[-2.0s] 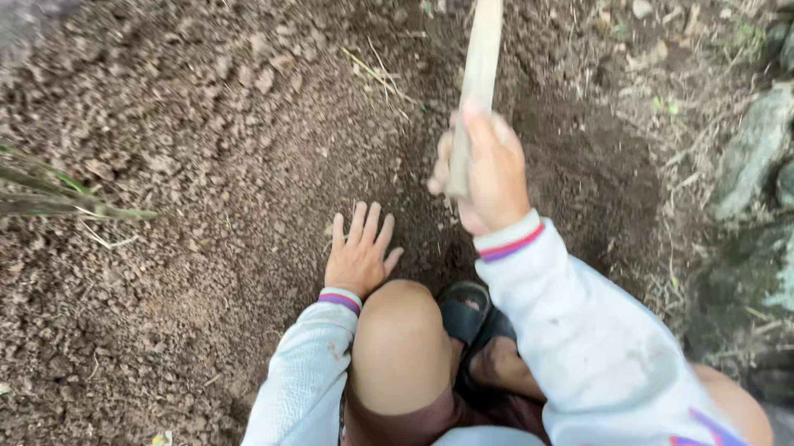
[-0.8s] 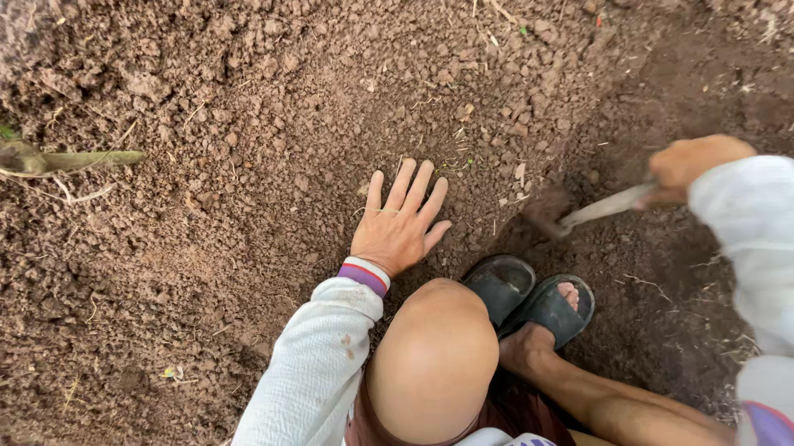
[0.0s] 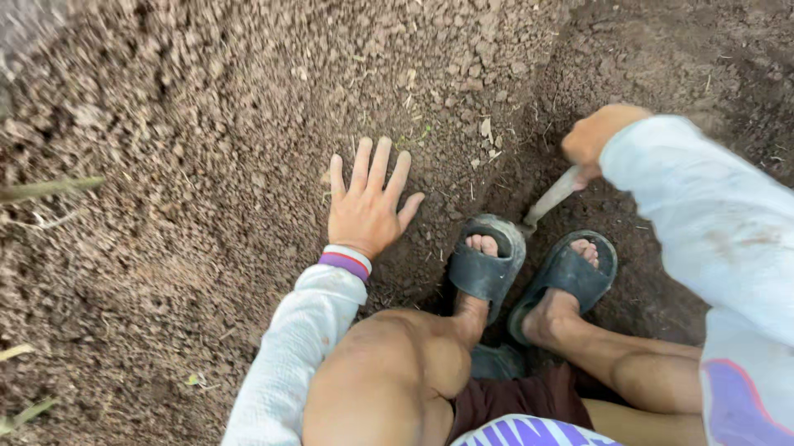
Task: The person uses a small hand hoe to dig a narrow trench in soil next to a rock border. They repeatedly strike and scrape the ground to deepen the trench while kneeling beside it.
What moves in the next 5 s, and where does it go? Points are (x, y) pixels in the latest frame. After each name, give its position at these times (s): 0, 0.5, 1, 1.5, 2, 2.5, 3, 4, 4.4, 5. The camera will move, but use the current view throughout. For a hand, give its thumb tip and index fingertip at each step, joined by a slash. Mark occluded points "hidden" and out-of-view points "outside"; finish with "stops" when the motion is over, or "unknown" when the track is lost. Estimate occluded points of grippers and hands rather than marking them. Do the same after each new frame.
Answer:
small hand hoe with wooden handle: (555, 196) (622, 188) (662, 124) (621, 145) (682, 64) outside outside outside outside outside
left hand: (428, 188)/(412, 139) (429, 186)/(413, 136) (417, 194)/(400, 147) (387, 219)/(372, 178) (429, 174)/(417, 127) (649, 145)/(655, 99) (591, 20)/outside (629, 196)/(604, 147) (763, 129)/(742, 71) (693, 166)/(668, 109)
right hand: (580, 198)/(593, 169) (656, 191)/(693, 172) (682, 132)/(725, 141) (651, 167)/(680, 164) (699, 128)/(722, 117) outside outside outside outside outside

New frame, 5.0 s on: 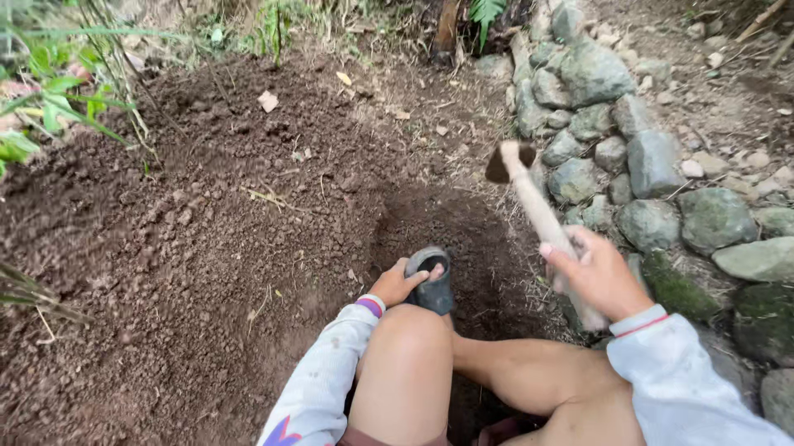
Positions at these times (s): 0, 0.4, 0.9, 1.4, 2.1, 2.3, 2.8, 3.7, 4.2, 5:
small hand hoe with wooden handle: (540, 213) (491, 221) (455, 291) (426, 264) (411, 266) (397, 270) (389, 266) (427, 248) (420, 304) (391, 296)
left hand: (436, 269)/(421, 255) (364, 296)/(348, 268) (339, 330)/(324, 297) (339, 331)/(325, 300) (340, 326)/(327, 294) (340, 323)/(326, 290) (336, 312)/(322, 277) (341, 319)/(327, 281) (339, 314)/(326, 281) (340, 310)/(325, 275)
right hand: (544, 248)/(546, 242) (484, 227)/(476, 240) (453, 281)/(433, 287) (422, 249)/(402, 258) (399, 255)/(390, 266) (389, 258)/(380, 268) (385, 236)/(381, 242) (414, 255)/(410, 264) (414, 291)/(398, 301) (393, 277)/(382, 292)

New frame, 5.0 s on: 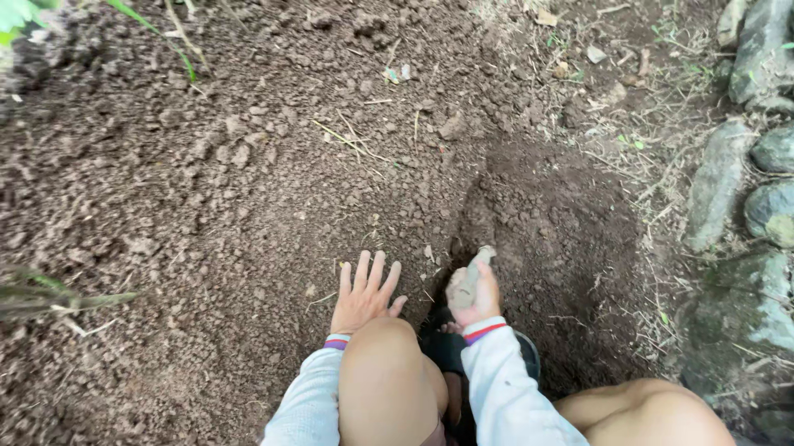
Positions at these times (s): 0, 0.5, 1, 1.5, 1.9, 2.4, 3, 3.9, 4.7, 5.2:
small hand hoe with wooden handle: (473, 273) (287, 175) (554, 263) (518, 237) (482, 252) (468, 275) (466, 157) (511, 266) (479, 272) (536, 250)
left hand: (416, 291)/(407, 245) (397, 275)/(384, 228) (417, 290)/(407, 245) (413, 290)/(403, 247) (411, 293)/(402, 252) (413, 288)/(404, 245) (415, 290)/(406, 250) (408, 297)/(400, 258) (409, 295)/(401, 256) (406, 300)/(398, 262)
right hand: (481, 250)/(464, 265) (296, 221)/(306, 229) (539, 254)/(527, 262) (508, 226)/(496, 237) (469, 248)/(461, 261) (474, 255)/(463, 267) (443, 209)/(444, 211) (524, 264)/(541, 254) (492, 266)/(486, 255) (533, 265)/(548, 250)

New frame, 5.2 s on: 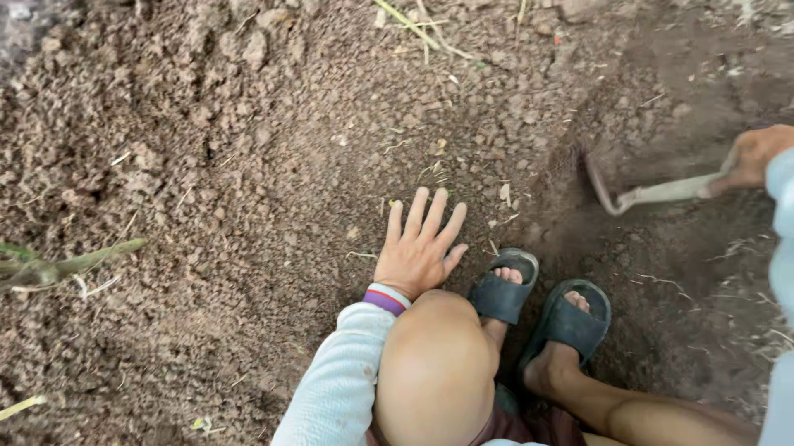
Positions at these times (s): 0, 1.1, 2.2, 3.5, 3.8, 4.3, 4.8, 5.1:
small hand hoe with wooden handle: (664, 192) (752, 172) (689, 147) (684, 191) (687, 201) (647, 171) (585, 166) (585, 187)
right hand: (654, 214)/(681, 192) (763, 207)/outside (685, 183)/(671, 192) (666, 192)/(638, 198) (699, 187)/(654, 181) (656, 154)/(614, 154) (617, 139)/(573, 153) (628, 139)/(604, 159)

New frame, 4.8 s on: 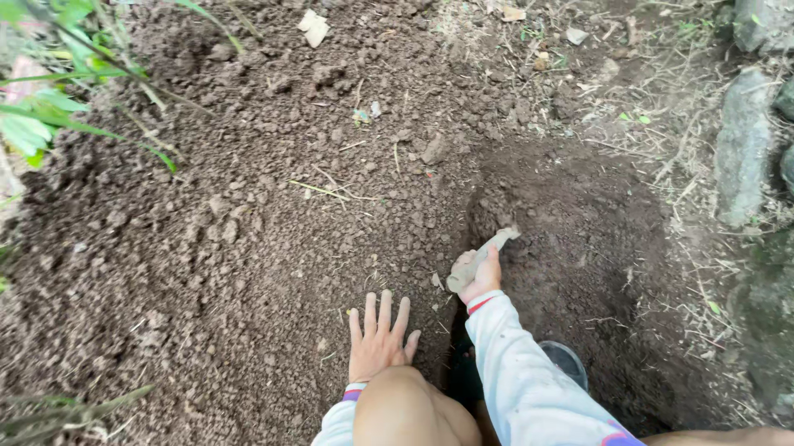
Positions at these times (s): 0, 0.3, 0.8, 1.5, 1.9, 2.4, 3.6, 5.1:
small hand hoe with wooden handle: (489, 250) (489, 265) (301, 231) (553, 246) (509, 238) (526, 257) (489, 301) (536, 244)
left hand: (423, 327)/(408, 287) (420, 328)/(404, 286) (410, 307)/(391, 267) (425, 327)/(411, 286) stops
right hand: (502, 226)/(476, 244) (501, 225)/(490, 242) (327, 252)/(310, 269) (552, 229)/(537, 239) (499, 227)/(490, 242) (511, 259)/(505, 271) (492, 273)/(477, 288) (510, 250)/(511, 262)

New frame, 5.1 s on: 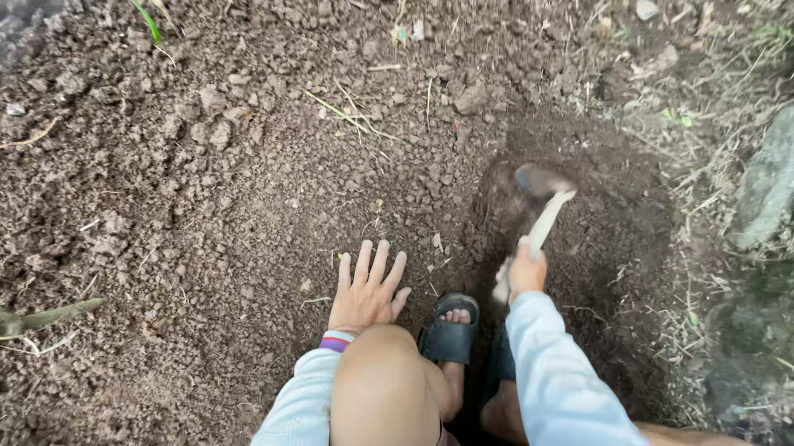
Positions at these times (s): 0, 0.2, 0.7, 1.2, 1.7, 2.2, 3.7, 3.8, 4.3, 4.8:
small hand hoe with wooden handle: (542, 225) (515, 231) (496, 275) (463, 290) (496, 250) (526, 175) (539, 246) (513, 255) (509, 242) (565, 293)
right hand: (514, 226)/(510, 238) (504, 238)/(501, 250) (492, 262)/(471, 273) (468, 270)/(449, 281) (494, 236)/(475, 247) (521, 225)/(527, 228) (548, 254)/(556, 238) (539, 261)/(550, 245) (521, 253)/(537, 242) (570, 299)/(575, 281)

